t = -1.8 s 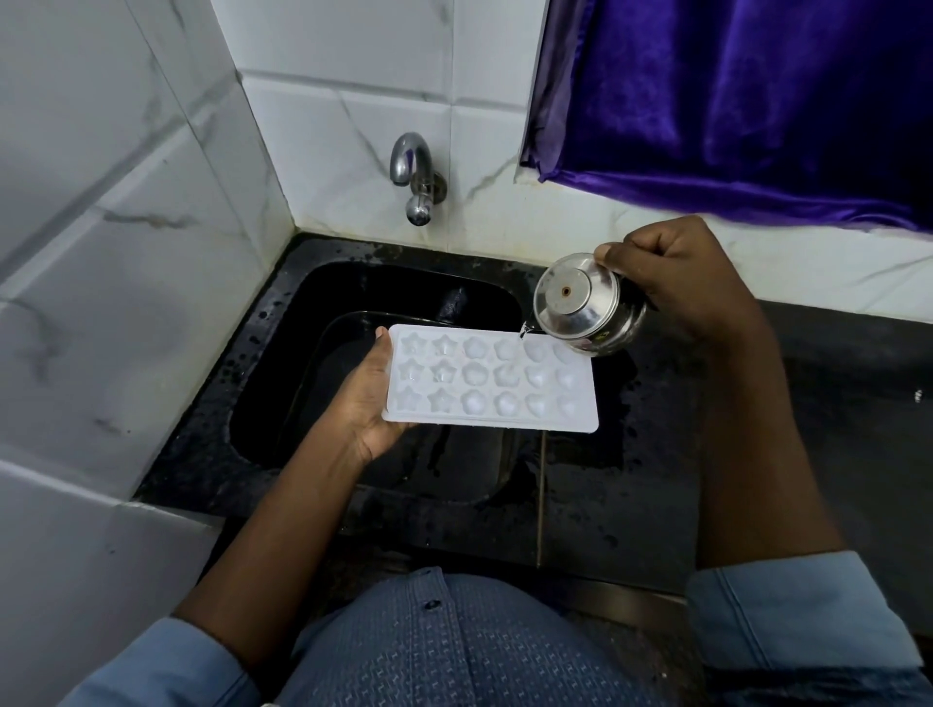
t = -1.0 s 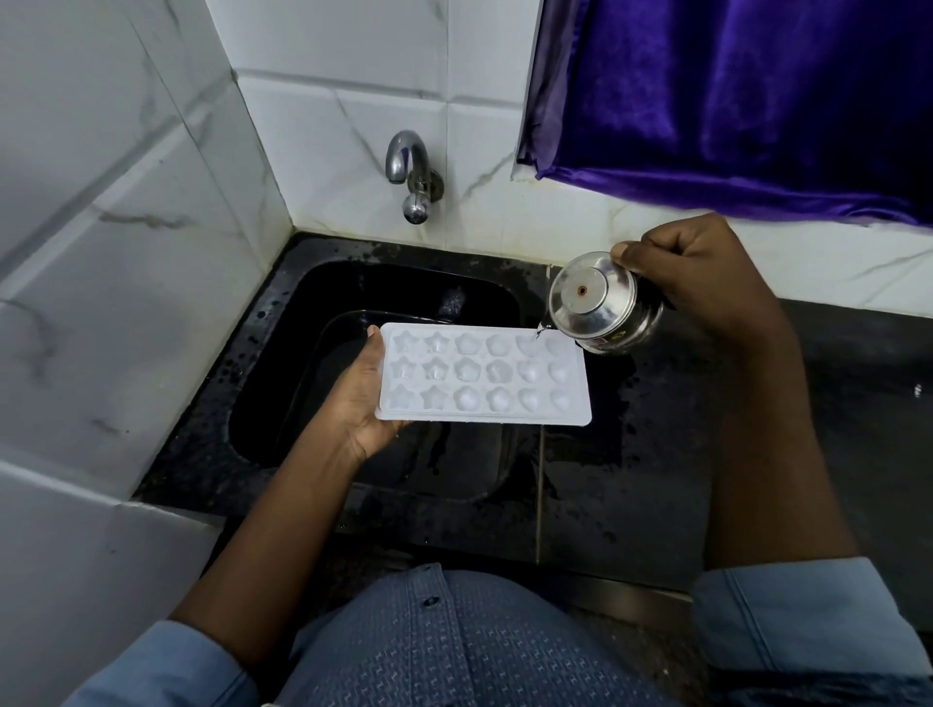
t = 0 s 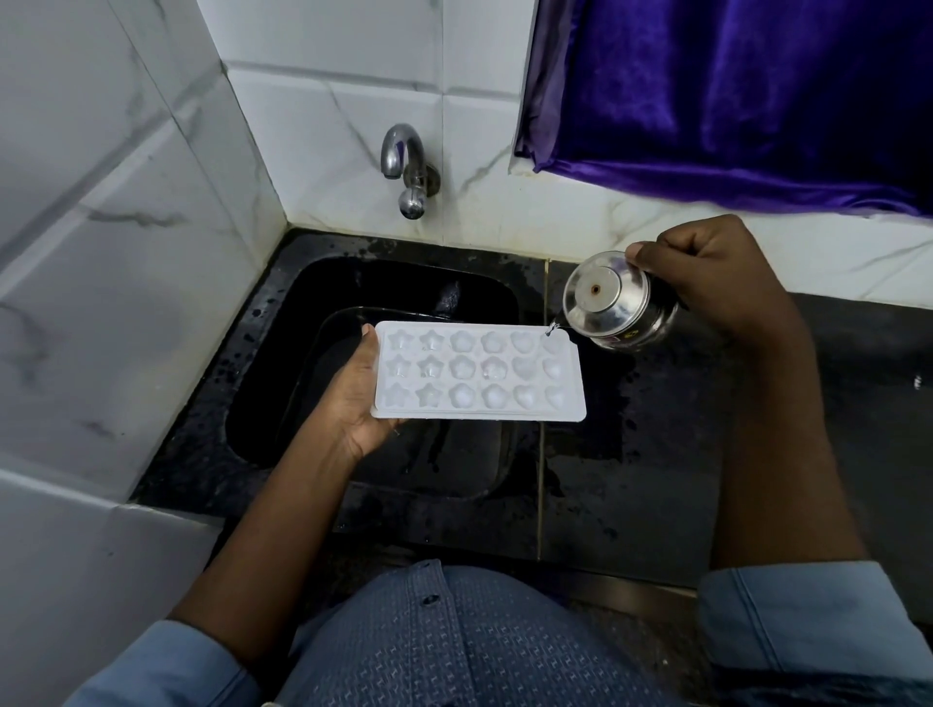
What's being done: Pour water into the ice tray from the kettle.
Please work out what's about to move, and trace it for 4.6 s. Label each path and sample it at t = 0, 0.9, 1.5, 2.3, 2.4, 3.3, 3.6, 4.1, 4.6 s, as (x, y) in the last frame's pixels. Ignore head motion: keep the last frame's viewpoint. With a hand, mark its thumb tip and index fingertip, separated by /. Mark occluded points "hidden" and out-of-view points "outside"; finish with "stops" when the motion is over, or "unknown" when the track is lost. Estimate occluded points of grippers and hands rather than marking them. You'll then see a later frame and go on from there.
small steel kettle: (618, 302) (646, 313) (643, 317) (637, 349) (637, 349) (600, 335) (595, 332) (596, 329) (573, 326)
right hand: (631, 247)/(669, 291) (658, 259)/(682, 305) (655, 263)/(693, 307) (641, 299)/(665, 337) (640, 300)/(666, 337) (598, 286)/(654, 315) (594, 286)/(652, 314) (595, 283)/(661, 308) (568, 280)/(631, 309)

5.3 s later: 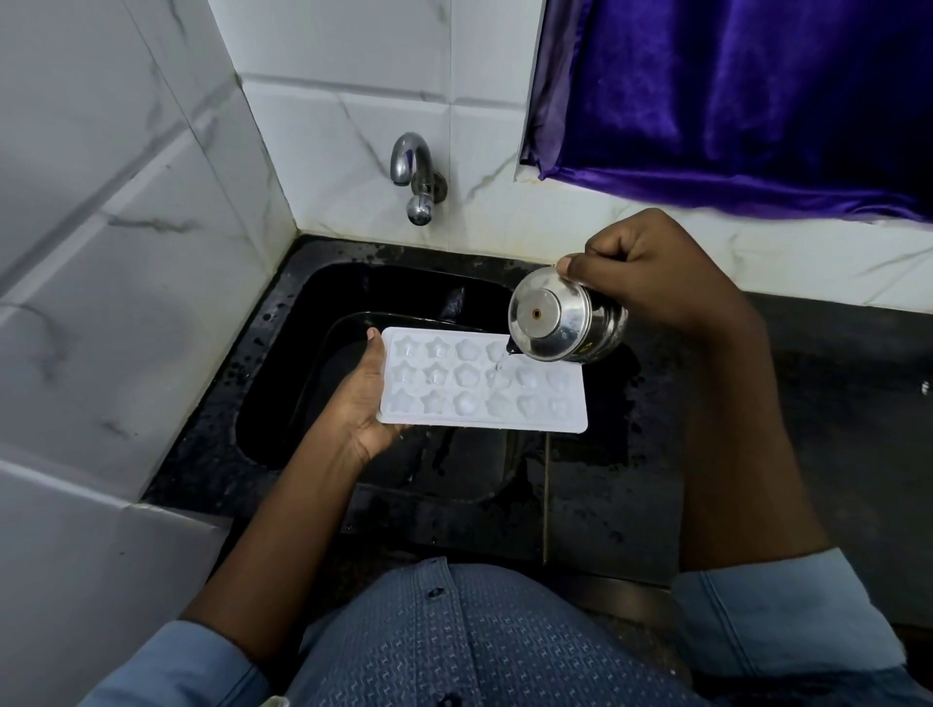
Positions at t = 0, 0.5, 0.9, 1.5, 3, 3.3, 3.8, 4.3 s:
white plastic ice tray: (483, 379) (486, 380) (484, 378) (491, 382) (494, 385) (490, 382) (467, 372) (461, 369)
small steel kettle: (564, 315) (546, 308) (541, 306) (510, 314) (479, 307) (484, 300) (620, 310) (616, 369)
left hand: (375, 330)/(433, 350) (379, 331)/(434, 351) (376, 329)/(433, 347) (379, 332)/(437, 348) (383, 334)/(441, 345) (380, 335)/(440, 350) (353, 328)/(414, 344) (352, 326)/(411, 340)
right hand: (559, 269)/(624, 294) (541, 260)/(608, 281) (534, 256)/(600, 280) (497, 266)/(567, 286) (463, 253)/(527, 278) (487, 240)/(535, 285) (672, 279)/(680, 309) (651, 361)/(646, 369)

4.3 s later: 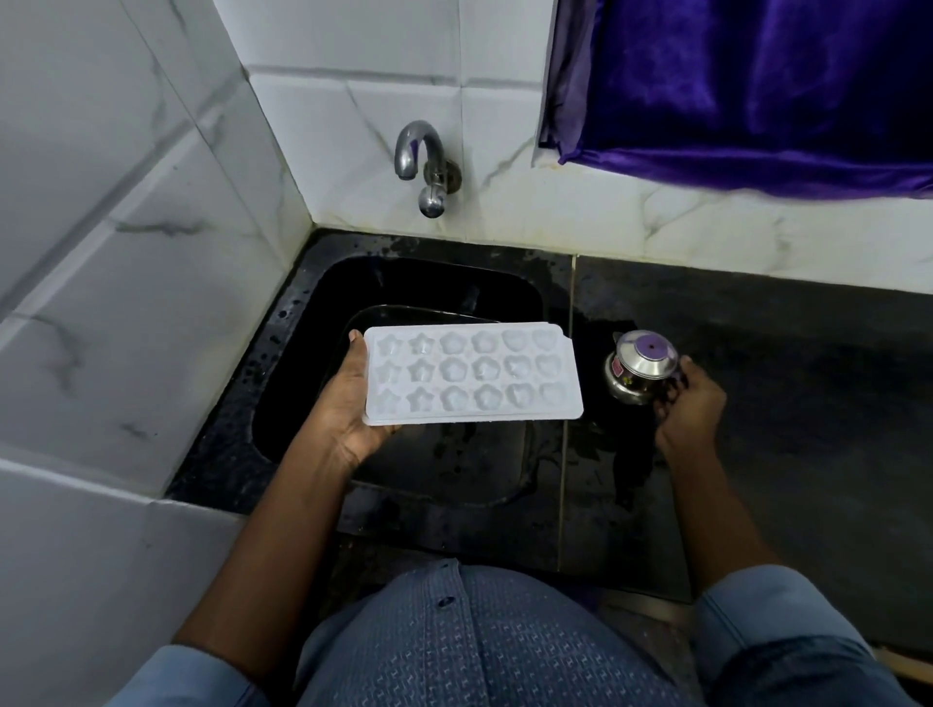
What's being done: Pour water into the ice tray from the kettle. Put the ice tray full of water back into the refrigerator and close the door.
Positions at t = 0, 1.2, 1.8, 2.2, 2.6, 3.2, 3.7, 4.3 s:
white plastic ice tray: (471, 373) (480, 403) (396, 473) (333, 545) (258, 648) outside outside hidden
left hand: (357, 330)/(419, 343) (344, 384)/(410, 383) (232, 487)/(319, 465) (144, 611)/(245, 558) outside outside unknown
right hand: (679, 362)/(673, 371) (573, 327)/(526, 356) (471, 378)/(441, 408) (389, 424)/(371, 460) (272, 491)/(270, 536) outside outside unknown

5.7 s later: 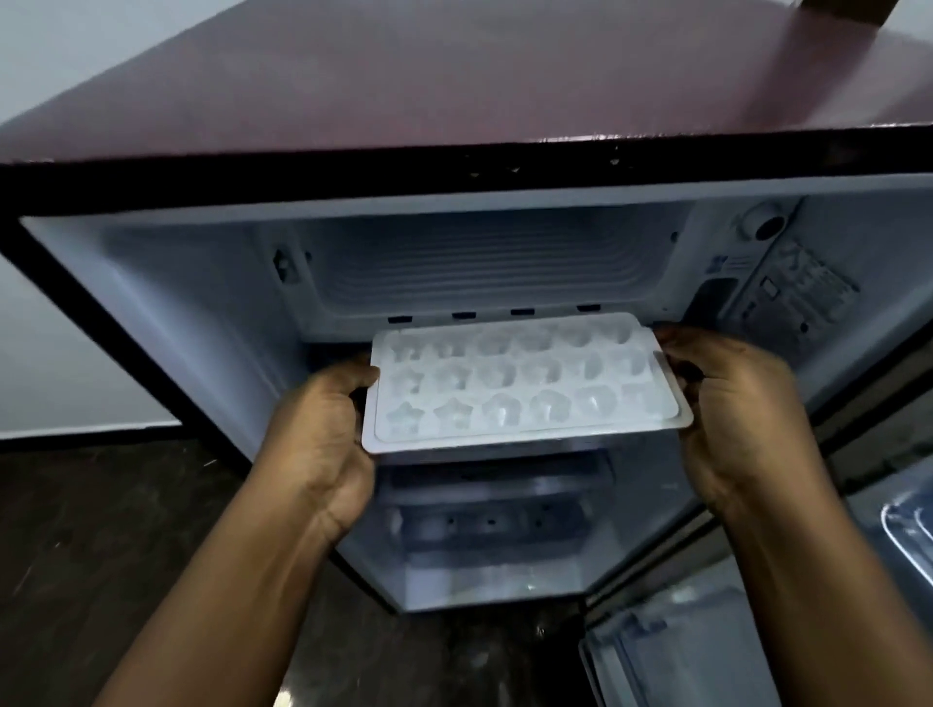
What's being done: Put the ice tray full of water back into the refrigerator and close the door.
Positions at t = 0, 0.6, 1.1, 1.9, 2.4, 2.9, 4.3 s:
white plastic ice tray: (522, 380) (500, 305) (487, 291) (479, 275) (483, 263) (487, 251) (486, 264)
left hand: (380, 378)/(406, 361) (384, 277)/(389, 292) (384, 245)/(396, 260) (420, 283)/(377, 238) (473, 326)/(461, 251) (486, 310)/(469, 234) (479, 395)/(446, 306)
right hand: (654, 352)/(633, 333) (633, 272)/(621, 283) (618, 246)/(605, 254) (584, 305)/(587, 280) (507, 332)/(543, 277) (509, 314)/(542, 257) (491, 364)/(552, 314)

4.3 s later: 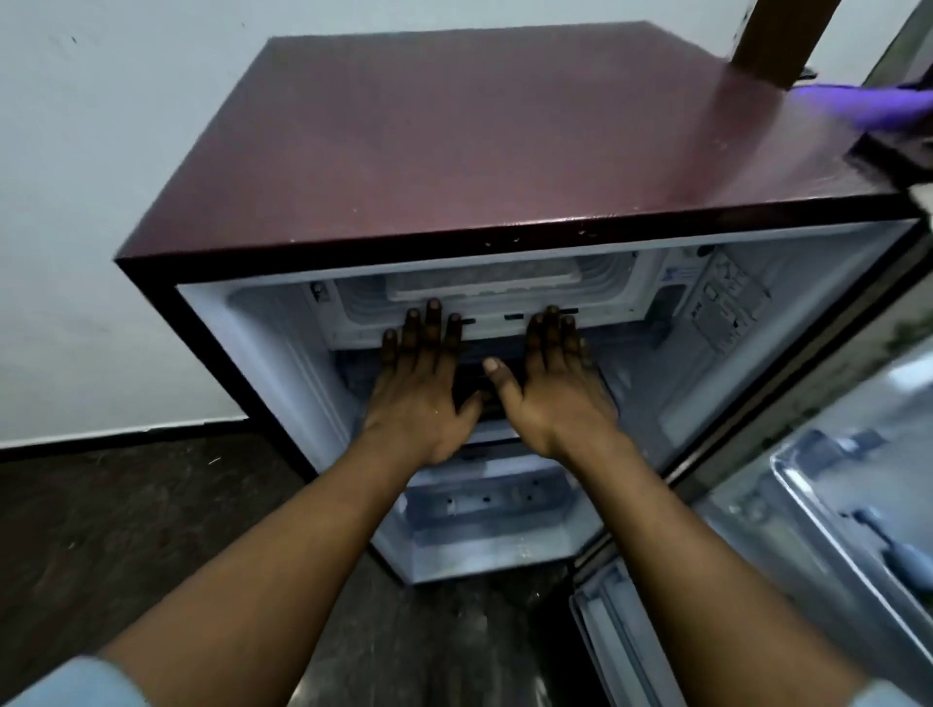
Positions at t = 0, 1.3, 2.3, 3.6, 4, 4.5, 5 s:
maroon refrigerator door: (824, 539) (824, 539) (820, 628) (650, 528) (617, 491) (617, 453) (627, 452)
left hand: (483, 387)/(451, 313) outside unknown

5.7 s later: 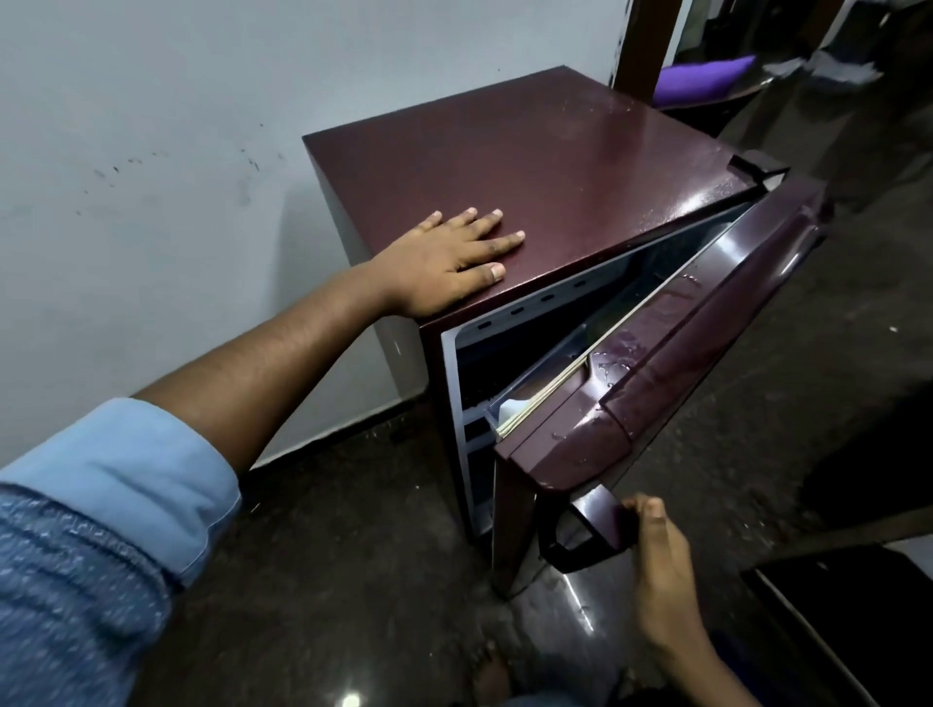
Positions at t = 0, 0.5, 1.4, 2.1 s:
maroon refrigerator door: (656, 386) (631, 365) (618, 379) (609, 373)
right hand: (650, 497)/(605, 525) (580, 451)/(541, 500) (540, 411)/(510, 445) (451, 391)/(482, 317)

